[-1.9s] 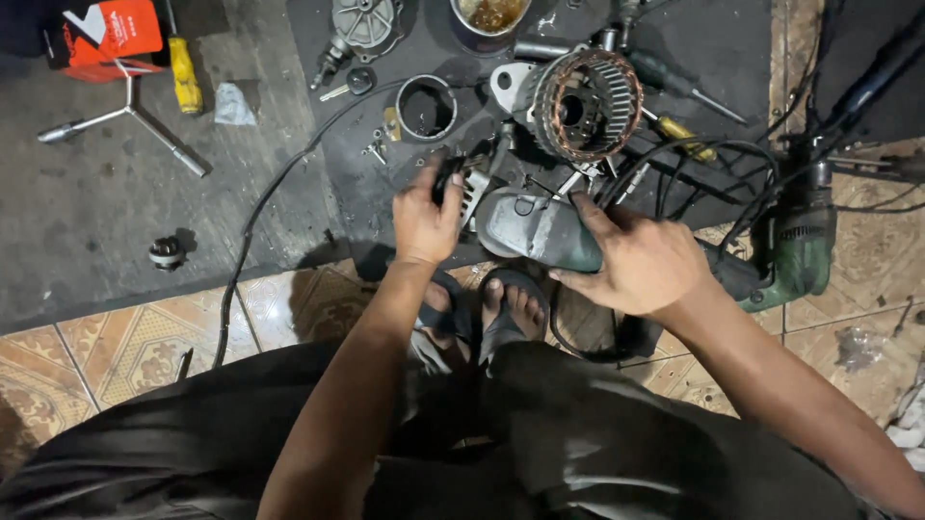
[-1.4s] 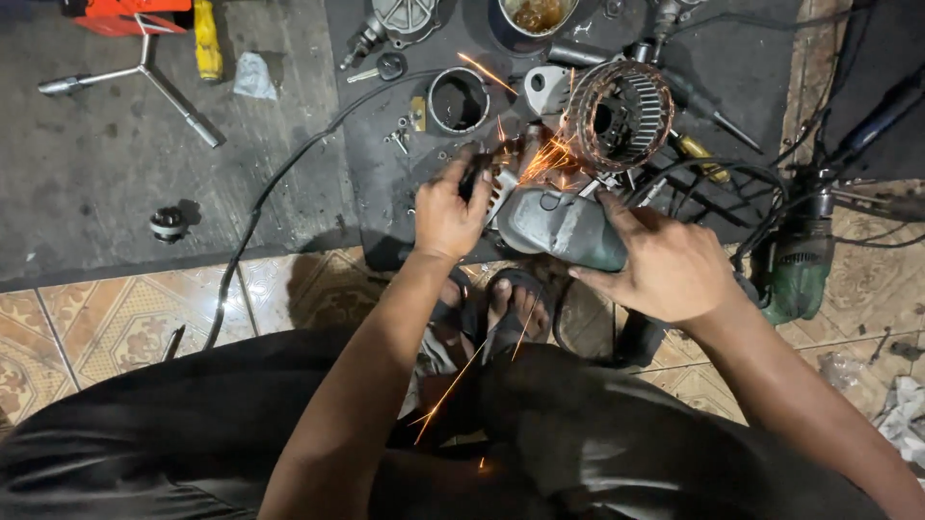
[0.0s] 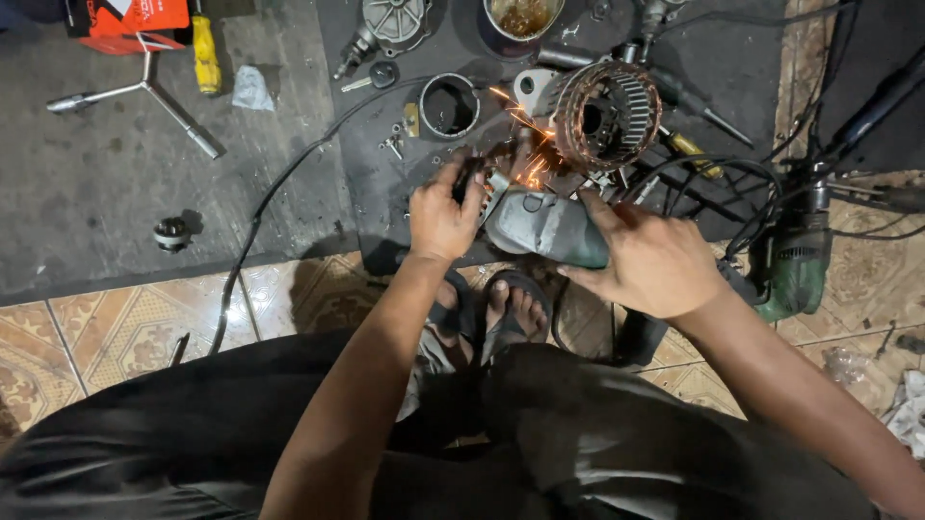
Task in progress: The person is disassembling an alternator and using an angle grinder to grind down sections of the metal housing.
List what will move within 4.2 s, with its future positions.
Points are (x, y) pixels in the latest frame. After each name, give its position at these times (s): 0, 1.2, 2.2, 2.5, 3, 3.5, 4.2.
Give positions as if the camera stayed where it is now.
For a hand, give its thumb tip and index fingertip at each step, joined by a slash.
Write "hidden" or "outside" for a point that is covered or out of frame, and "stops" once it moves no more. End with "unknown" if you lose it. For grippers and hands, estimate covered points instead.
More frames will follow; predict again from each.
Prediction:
green and silver angle grinder: (569, 233) (575, 235) (575, 231) (579, 233) (573, 229) (597, 242) (623, 269)
right hand: (572, 279)/(586, 194) (575, 279)/(591, 197) (575, 279)/(591, 193) (578, 280)/(593, 196) (569, 276)/(586, 193) (596, 290)/(617, 209) (629, 317)/(653, 245)

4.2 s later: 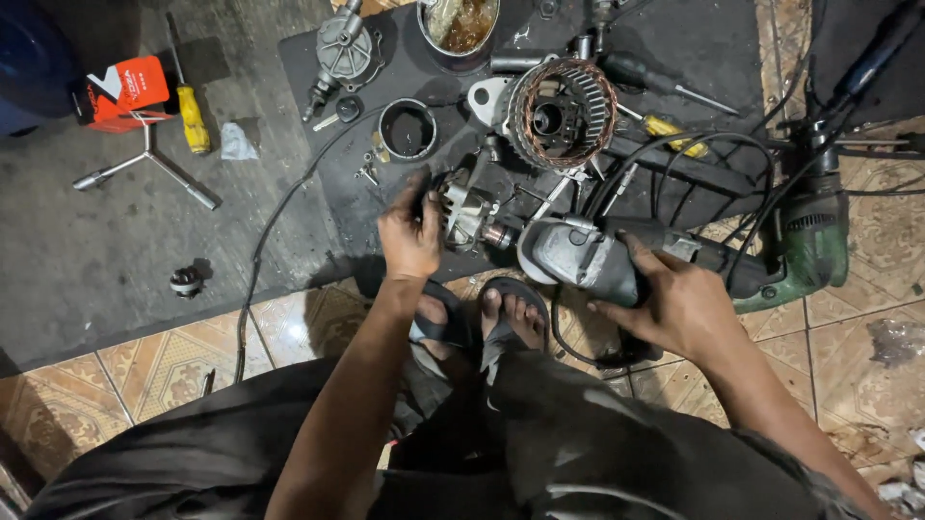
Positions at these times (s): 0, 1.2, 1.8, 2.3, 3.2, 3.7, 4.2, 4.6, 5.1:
green and silver angle grinder: (596, 264) (527, 230) (527, 233) (521, 232) (528, 237) (526, 233) (528, 237) stops
right hand: (607, 312)/(624, 237) (535, 277)/(546, 198) (531, 278)/(543, 195) (528, 279)/(537, 195) (528, 281)/(539, 200) (523, 276)/(535, 196) (525, 279)/(536, 201) (531, 284)/(537, 201) (536, 282)/(538, 197)

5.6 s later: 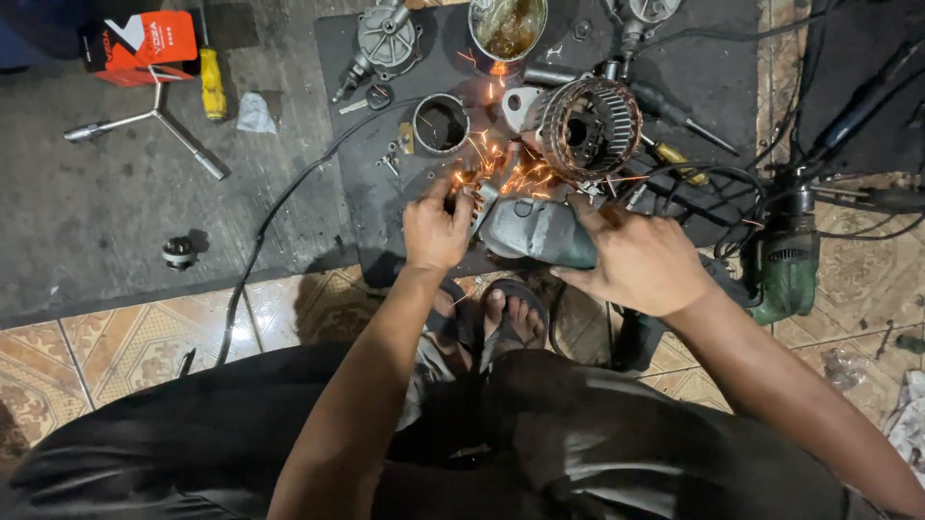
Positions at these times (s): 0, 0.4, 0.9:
green and silver angle grinder: (562, 235) (640, 266) (836, 275)
silver alternator housing with rotor: (480, 204) (492, 220) (497, 213)
left hand: (468, 193)/(463, 175) (465, 200)/(454, 178) (665, 333)/(655, 332)
right hand: (562, 279)/(575, 201) (649, 313)/(672, 246) (844, 299)/(836, 273)

